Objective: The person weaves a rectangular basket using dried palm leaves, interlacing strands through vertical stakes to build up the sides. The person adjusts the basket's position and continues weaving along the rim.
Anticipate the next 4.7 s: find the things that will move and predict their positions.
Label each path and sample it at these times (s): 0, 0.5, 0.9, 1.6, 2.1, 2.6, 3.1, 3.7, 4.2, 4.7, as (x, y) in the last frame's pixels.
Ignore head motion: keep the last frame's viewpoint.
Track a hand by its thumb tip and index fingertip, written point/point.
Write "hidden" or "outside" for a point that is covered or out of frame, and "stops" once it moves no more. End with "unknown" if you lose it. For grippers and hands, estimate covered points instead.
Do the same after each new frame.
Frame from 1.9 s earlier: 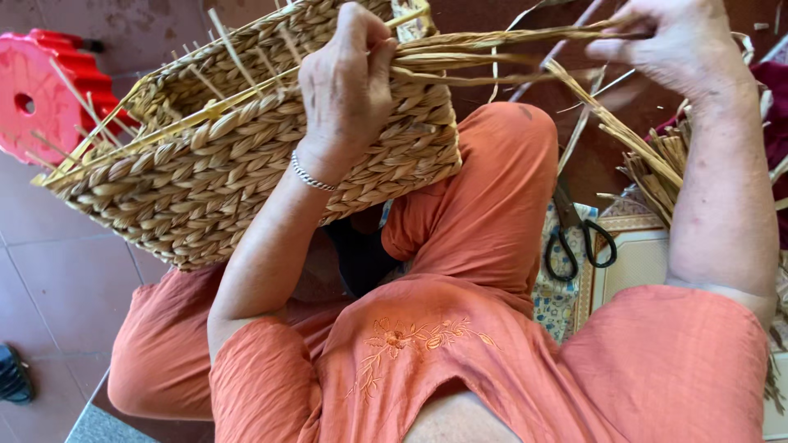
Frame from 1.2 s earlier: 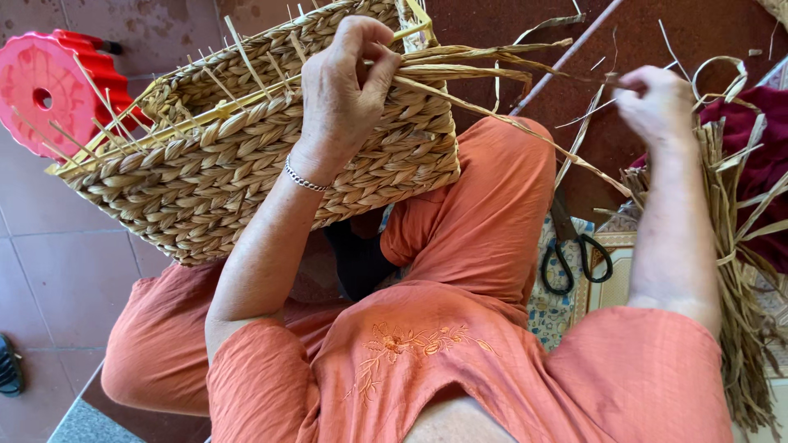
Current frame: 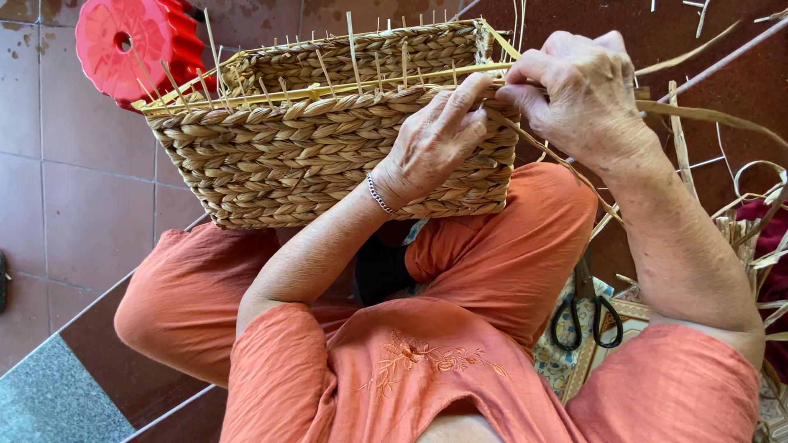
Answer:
rectangular woven basket: (335, 129) (335, 124) (325, 118) (323, 117) (317, 114) (306, 109) (298, 115) (301, 114) (303, 110) (299, 104)
dried palm leaf weaving strands: (653, 107) (656, 88) (517, 87) (545, 91) (551, 82) (508, 69) (511, 76) (523, 55) (512, 68) (506, 57)
left hand: (476, 121)/(475, 117) (480, 116)/(481, 105) (476, 56)/(486, 34) (488, 50)/(497, 25) (493, 49)/(497, 42) (498, 40)/(503, 34) (489, 44)/(486, 42) (493, 38)/(476, 27) (491, 35)/(490, 22) (490, 23)/(492, 18)
right hand: (502, 95)/(516, 83) (503, 79)/(520, 65) (521, 77)/(535, 63) (578, 129)/(585, 112) (576, 64)/(579, 49) (478, 87)/(498, 58) (516, 72)/(526, 52) (510, 48)/(497, 46) (516, 33)/(508, 34) (519, 37)/(512, 36)

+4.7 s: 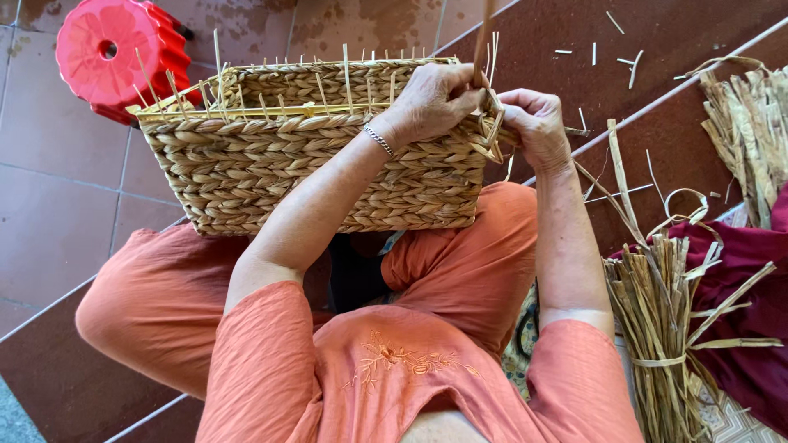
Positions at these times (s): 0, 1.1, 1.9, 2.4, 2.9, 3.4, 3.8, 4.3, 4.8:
rectangular woven basket: (314, 148) (316, 142) (320, 146) (323, 146) (322, 152) (326, 151) (326, 152) (319, 155) (387, 185)
dried palm leaf weaving strands: (490, 121) (521, 106) (525, 119) (527, 133) (521, 128) (528, 124) (515, 131) (492, 140) (345, 203)
left hand: (478, 95)/(479, 91) (466, 107)/(481, 69) (478, 59)/(480, 61) (483, 112)/(477, 110) (472, 111)/(470, 108) (484, 105)/(482, 111) (500, 108)/(481, 116) (458, 78)/(443, 94) (293, 174)/(285, 177)
right hand: (500, 106)/(494, 104) (591, 73)/(579, 70) (576, 103)/(578, 86) (617, 97)/(601, 107) (538, 147)/(552, 122) (544, 137)/(541, 135) (503, 108)/(503, 119) (486, 108)/(476, 120) (394, 217)/(387, 195)

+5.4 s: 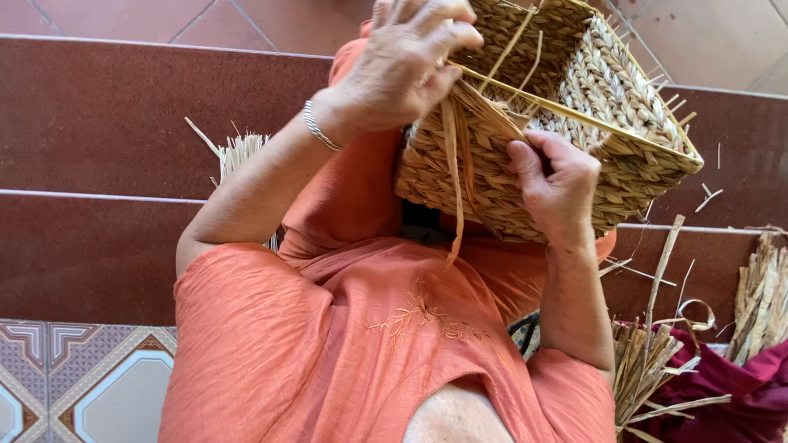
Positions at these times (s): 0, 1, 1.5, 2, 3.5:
rectangular woven basket: (542, 123) (551, 120) (547, 125) (553, 121) (558, 138)
dried palm leaf weaving strands: (480, 117) (490, 125) (500, 129) (515, 138) (541, 176)
left hand: (450, 68)/(474, 46) (466, 124)/(469, 115) (510, 83)/(521, 51) (482, 137)/(534, 117) (503, 105)/(514, 92)
right hand: (512, 145)/(517, 135) (511, 115)/(537, 123) (497, 156)/(531, 148) (532, 148)/(542, 139) (581, 170)/(595, 176)

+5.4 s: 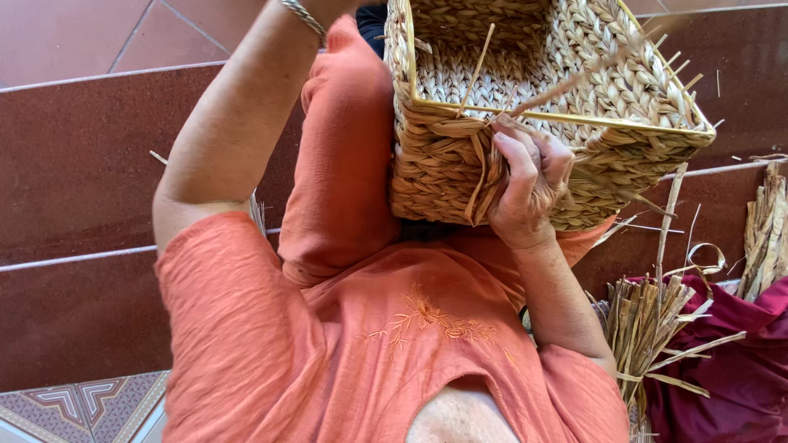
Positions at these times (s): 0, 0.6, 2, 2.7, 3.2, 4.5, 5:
rectangular woven basket: (542, 111) (542, 101) (548, 106) (547, 108) (548, 114) (542, 130) (545, 125)
dried palm leaf weaving strands: (495, 160) (502, 158) (509, 143) (532, 143) (539, 151) (422, 144) (396, 132)
left hand: (453, 45)/(466, 20) (491, 102)/(501, 93) (537, 117)/(519, 109) (592, 43)/(567, 78) (503, 124)/(483, 111) (472, 121)/(491, 128) (459, 108)/(481, 131)
right hand: (488, 151)/(503, 140) (499, 152)/(530, 144) (497, 170)/(509, 172) (561, 139)/(565, 133) (569, 160)/(579, 163) (518, 186)/(538, 169) (538, 160)/(542, 144)

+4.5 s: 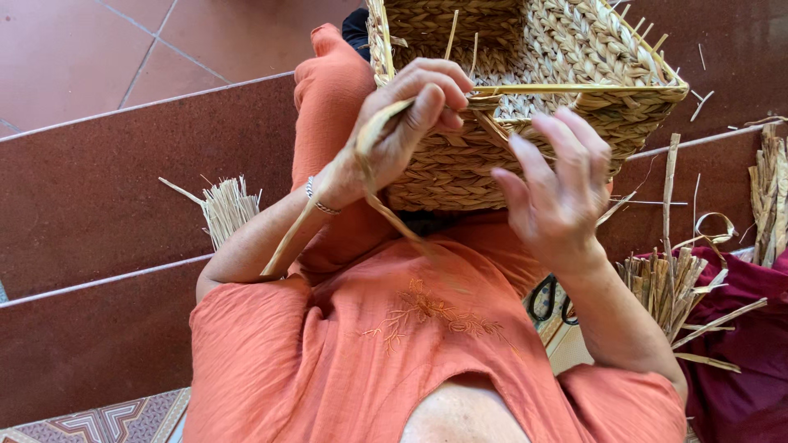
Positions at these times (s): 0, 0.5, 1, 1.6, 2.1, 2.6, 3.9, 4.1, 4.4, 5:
rectangular woven basket: (517, 96) (523, 94) (524, 100) (523, 103) (522, 106) (530, 94) (534, 86) (531, 84) (527, 89) (496, 87)
dried palm leaf weaving strands: (382, 129) (356, 123) (386, 197) (407, 172) (396, 181) (409, 170) (409, 166) (404, 167) (398, 165) (374, 154)
left hand: (433, 95)/(460, 104) (415, 81)/(449, 110) (438, 189)/(445, 176) (534, 118)/(542, 127) (500, 110)/(508, 107) (452, 5)/(449, 12) (446, 78)/(461, 88) (452, 87)/(460, 97) (431, 87)/(447, 101) (410, 101)/(412, 111)
right hand: (500, 168)/(520, 144) (523, 139)/(525, 120) (532, 122)/(563, 121) (516, 115)/(599, 104) (520, 156)/(529, 133) (509, 129)/(493, 110) (515, 118)/(500, 102) (509, 116)/(495, 106) (508, 120)/(487, 104) (470, 121)/(453, 107)

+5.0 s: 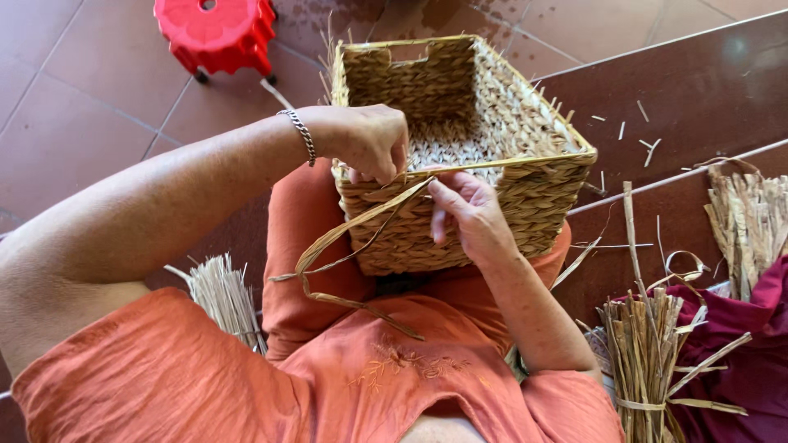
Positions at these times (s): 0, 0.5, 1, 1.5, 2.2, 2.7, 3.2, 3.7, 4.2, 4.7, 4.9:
rectangular woven basket: (456, 158) (453, 161) (445, 152) (445, 146) (451, 139) (455, 130) (460, 128) (463, 127) (462, 129) (471, 116) (465, 118)
dried palm leaf weaving strands: (357, 221) (355, 211) (339, 189) (341, 174) (357, 156) (379, 159) (386, 148) (383, 148) (368, 199) (382, 153) (373, 146)
left hand: (384, 174)/(387, 182) (380, 181)/(365, 172) (359, 143)/(371, 140) (366, 120)/(381, 108) (377, 102)/(371, 93) (410, 80)/(399, 76) (407, 61)/(428, 32) (423, 48)/(407, 65) (507, 88)/(494, 90) (324, 127)/(308, 133) (300, 146)/(296, 155)
right hand: (437, 187)/(422, 176) (430, 178)/(413, 171) (413, 140)/(402, 142) (419, 111)/(407, 113) (427, 115)/(415, 96) (425, 123)/(418, 108) (427, 123)/(420, 110) (429, 120)/(422, 106) (441, 123)/(428, 129) (426, 122)/(424, 109) (429, 123)/(424, 107)

